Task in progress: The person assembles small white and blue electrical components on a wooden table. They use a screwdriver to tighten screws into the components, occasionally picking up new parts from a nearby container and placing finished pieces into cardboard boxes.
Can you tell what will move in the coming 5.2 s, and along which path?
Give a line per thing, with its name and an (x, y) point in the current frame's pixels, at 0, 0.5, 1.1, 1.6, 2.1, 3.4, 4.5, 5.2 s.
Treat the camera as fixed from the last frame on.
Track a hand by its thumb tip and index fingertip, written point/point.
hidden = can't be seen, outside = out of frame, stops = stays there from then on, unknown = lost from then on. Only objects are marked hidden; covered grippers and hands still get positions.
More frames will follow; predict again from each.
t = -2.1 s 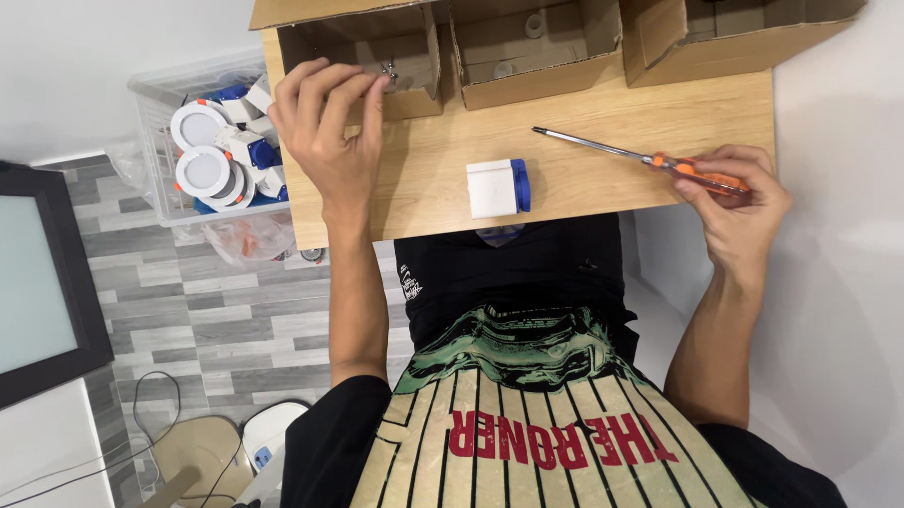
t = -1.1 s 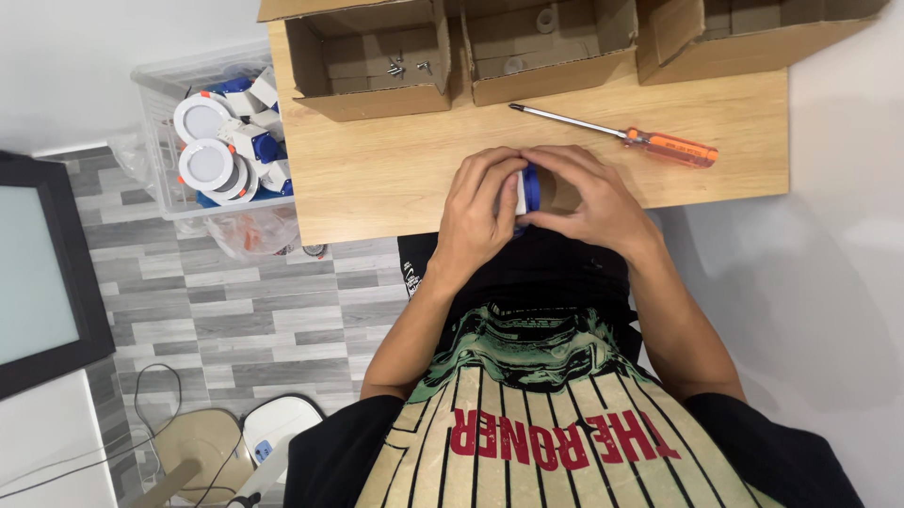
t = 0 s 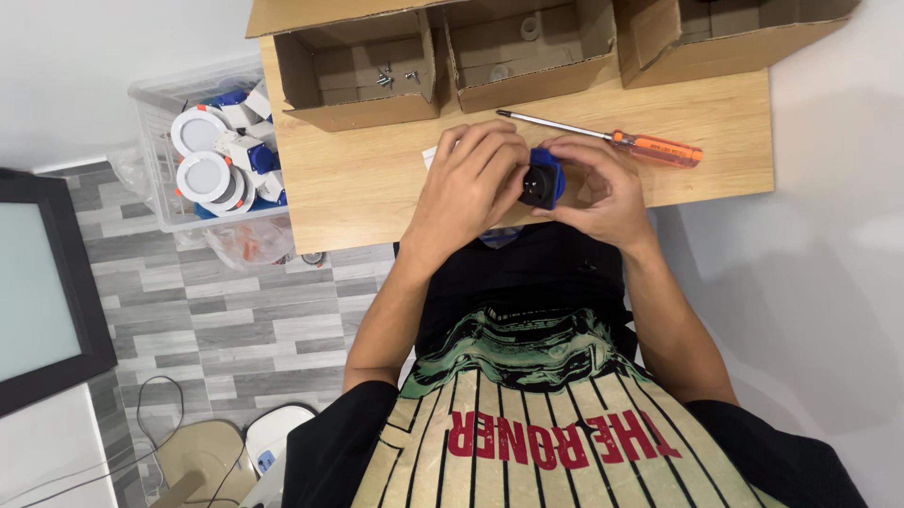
orange-handled screwdriver: (600, 134) (600, 134) (600, 134) (600, 134) (600, 134) (596, 246) (583, 265) (583, 286)
blue lidded socket with black terminal block: (544, 179) (556, 174) (558, 190) (544, 219) (512, 222) (490, 233) (488, 257) (485, 284)
thin black gasket: (538, 179) (613, 133) hidden hidden hidden hidden hidden hidden
left hand: (529, 163)/(530, 159) (581, 128)/(584, 120) (681, 72)/(656, 71) (558, 251)/(526, 196) (533, 238)/(514, 196) (521, 234)/(506, 212) (516, 259)/(505, 246) (510, 285)/(501, 272)
right hand: (531, 208)/(553, 144) (538, 204)/(571, 139) (536, 201)/(570, 146) (530, 252)/(566, 189) (532, 243)/(544, 184) (575, 236)/(547, 236) (565, 261)/(532, 255) (561, 288)/(527, 285)

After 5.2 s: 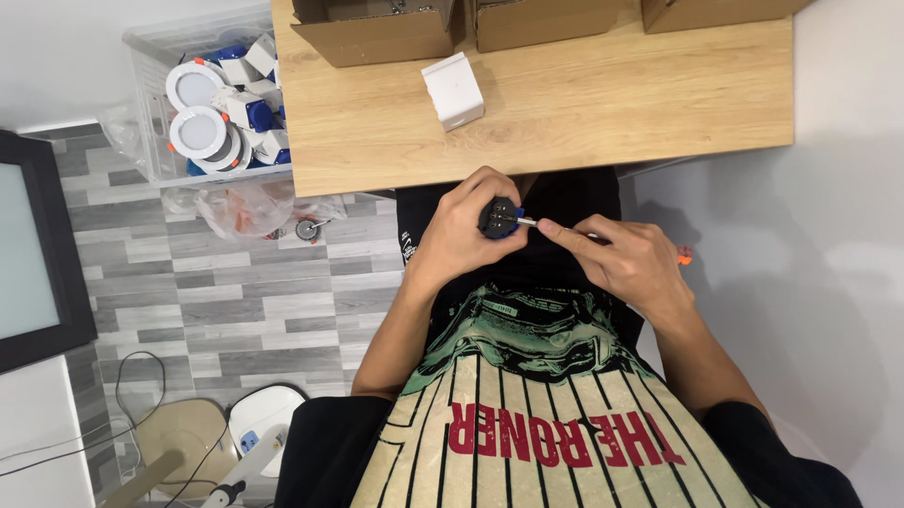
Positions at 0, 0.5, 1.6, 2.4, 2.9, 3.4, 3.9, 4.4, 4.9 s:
orange-handled screwdriver: (596, 237) (586, 283) (594, 263) (611, 255) (598, 242) (597, 213) (640, 125) (616, 72) (612, 76)
blue lidded socket with black terminal block: (500, 217) (499, 249) (499, 232) (512, 229) (518, 209) (492, 184) (495, 163) (538, 127) (534, 133)
left hand: (524, 223)/(517, 205) (517, 258)/(516, 245) (527, 239)/(520, 220) (541, 238)/(532, 215) (548, 206)/(537, 194) (524, 182)/(509, 169) (533, 181)/(509, 142) (558, 145)/(551, 104) (557, 147)/(555, 98)
right hand: (577, 229)/(542, 224) (557, 273)/(531, 262) (575, 257)/(550, 244) (587, 244)/(554, 240) (564, 240)/(542, 226) (570, 218)/(548, 201) (606, 108)/(597, 103) (580, 63)/(576, 59) (569, 71)/(575, 68)

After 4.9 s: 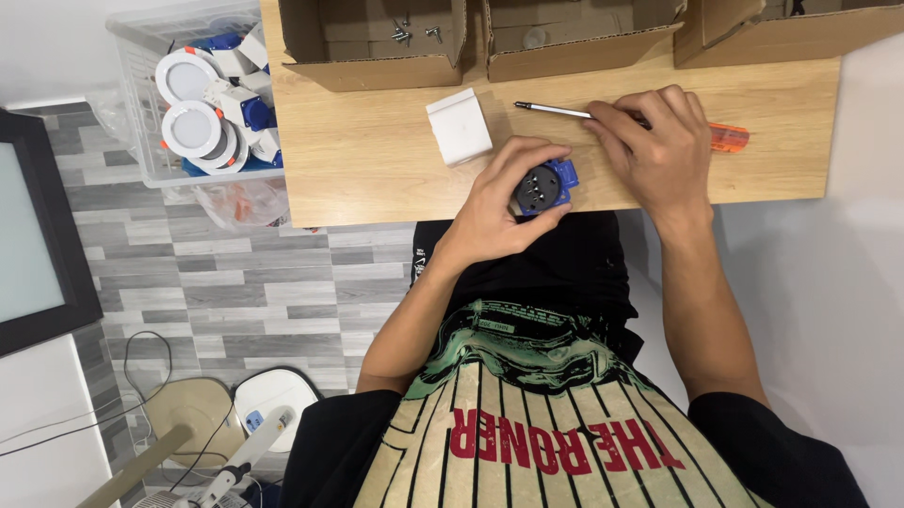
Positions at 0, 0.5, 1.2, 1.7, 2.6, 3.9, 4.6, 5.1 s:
left hand: (567, 204)/(567, 152) (522, 165)/(558, 142) (508, 165)/(556, 141) (506, 163)/(553, 143) (510, 168)/(564, 173) (533, 188)/(565, 178) (550, 212)/(567, 131) (556, 211)/(560, 147)
right hand: (584, 110)/(591, 108) (563, 172)/(559, 147) (528, 197)/(536, 141) (521, 206)/(529, 145) (609, 178)/(543, 147) (546, 227)/(547, 171) (584, 204)/(575, 143) (569, 168)/(566, 138)

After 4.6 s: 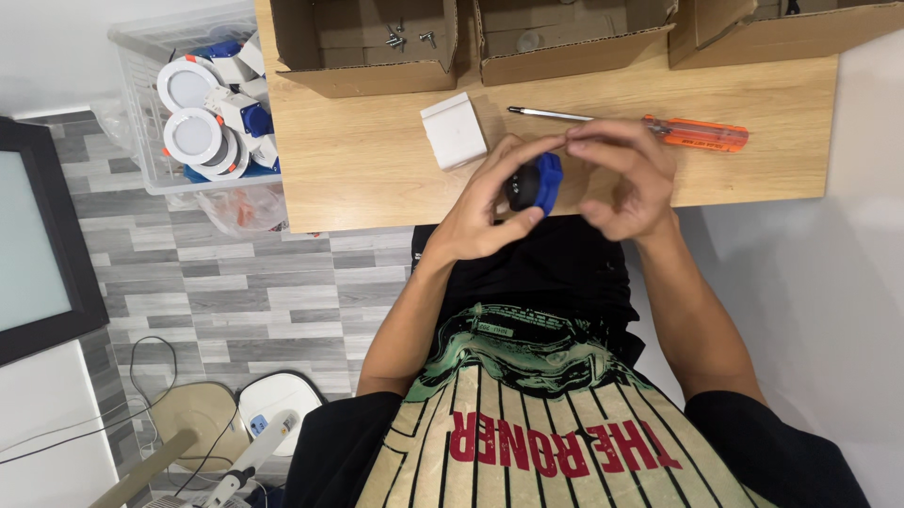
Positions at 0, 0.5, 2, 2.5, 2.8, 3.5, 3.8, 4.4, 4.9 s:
blue lidded socket with black terminal block: (535, 185) (540, 192) (550, 165) (554, 162) (554, 159) (548, 163) (552, 159) (528, 139) hidden
left hand: (544, 217)/(560, 136) (551, 216)/(553, 153) (534, 194)/(528, 128) (541, 190)/(537, 138) (551, 206)/(529, 133) (555, 208)/(543, 151) (539, 193)/(527, 127) (517, 161)/(511, 126) outside
right hand: (577, 210)/(568, 148) (564, 173)/(560, 143) (566, 182)/(573, 154) (568, 179)/(574, 129) (563, 183)/(578, 132) (562, 186)/(574, 135) (559, 184)/(577, 142) (576, 186)/(578, 130) (556, 186)/(545, 162)

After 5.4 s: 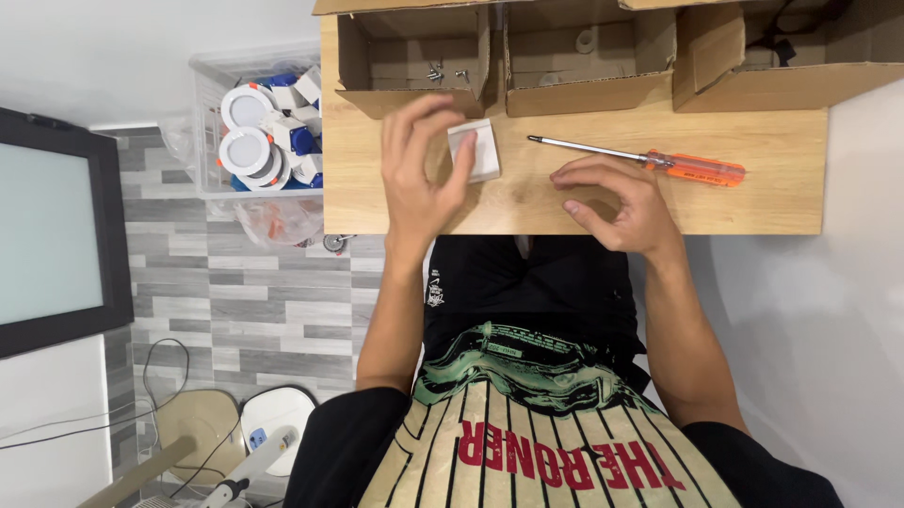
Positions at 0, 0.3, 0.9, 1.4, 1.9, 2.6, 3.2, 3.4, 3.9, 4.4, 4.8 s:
white plastic socket housing: (476, 151) (475, 151) (542, 232) (548, 239) (556, 253) (555, 265) (545, 248) stops
left hand: (471, 134)/(460, 118) (511, 174)/(468, 121) (550, 273)/(524, 203) (550, 277)/(538, 230) (538, 287)/(532, 204) (521, 274)/(548, 221) (546, 280)/(535, 232) (550, 275)/(542, 234) (550, 298)/(529, 223) (537, 276)/(526, 216) (548, 282)/(535, 226)
right hand: (561, 202)/(555, 184) (559, 201)/(555, 184) (580, 250)/(571, 197) (591, 254)/(571, 203) (567, 291)/(582, 224) (545, 297)/(573, 269) (566, 293)/(581, 216) (578, 275)/(572, 212) (564, 280)/(579, 228) (551, 288)/(576, 248) (578, 282)/(579, 214)

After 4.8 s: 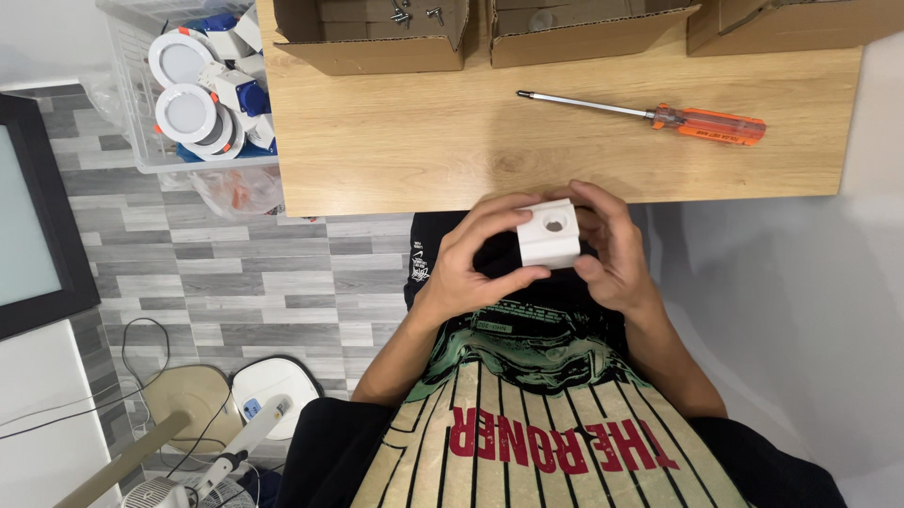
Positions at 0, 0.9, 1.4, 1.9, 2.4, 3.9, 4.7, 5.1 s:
left hand: (548, 272)/(532, 210) (549, 278)/(540, 209) (534, 265)/(530, 195) (544, 268)/(535, 210) (534, 266)/(526, 225) (477, 243)/(479, 224) (253, 129)/(238, 125) (275, 111)/(251, 127)
right hand: (579, 265)/(578, 185) (583, 274)/(580, 183) (549, 272)/(575, 208) (568, 263)/(577, 189) (582, 238)/(571, 186) outside (550, 157)/(551, 154) (540, 146)/(536, 153)

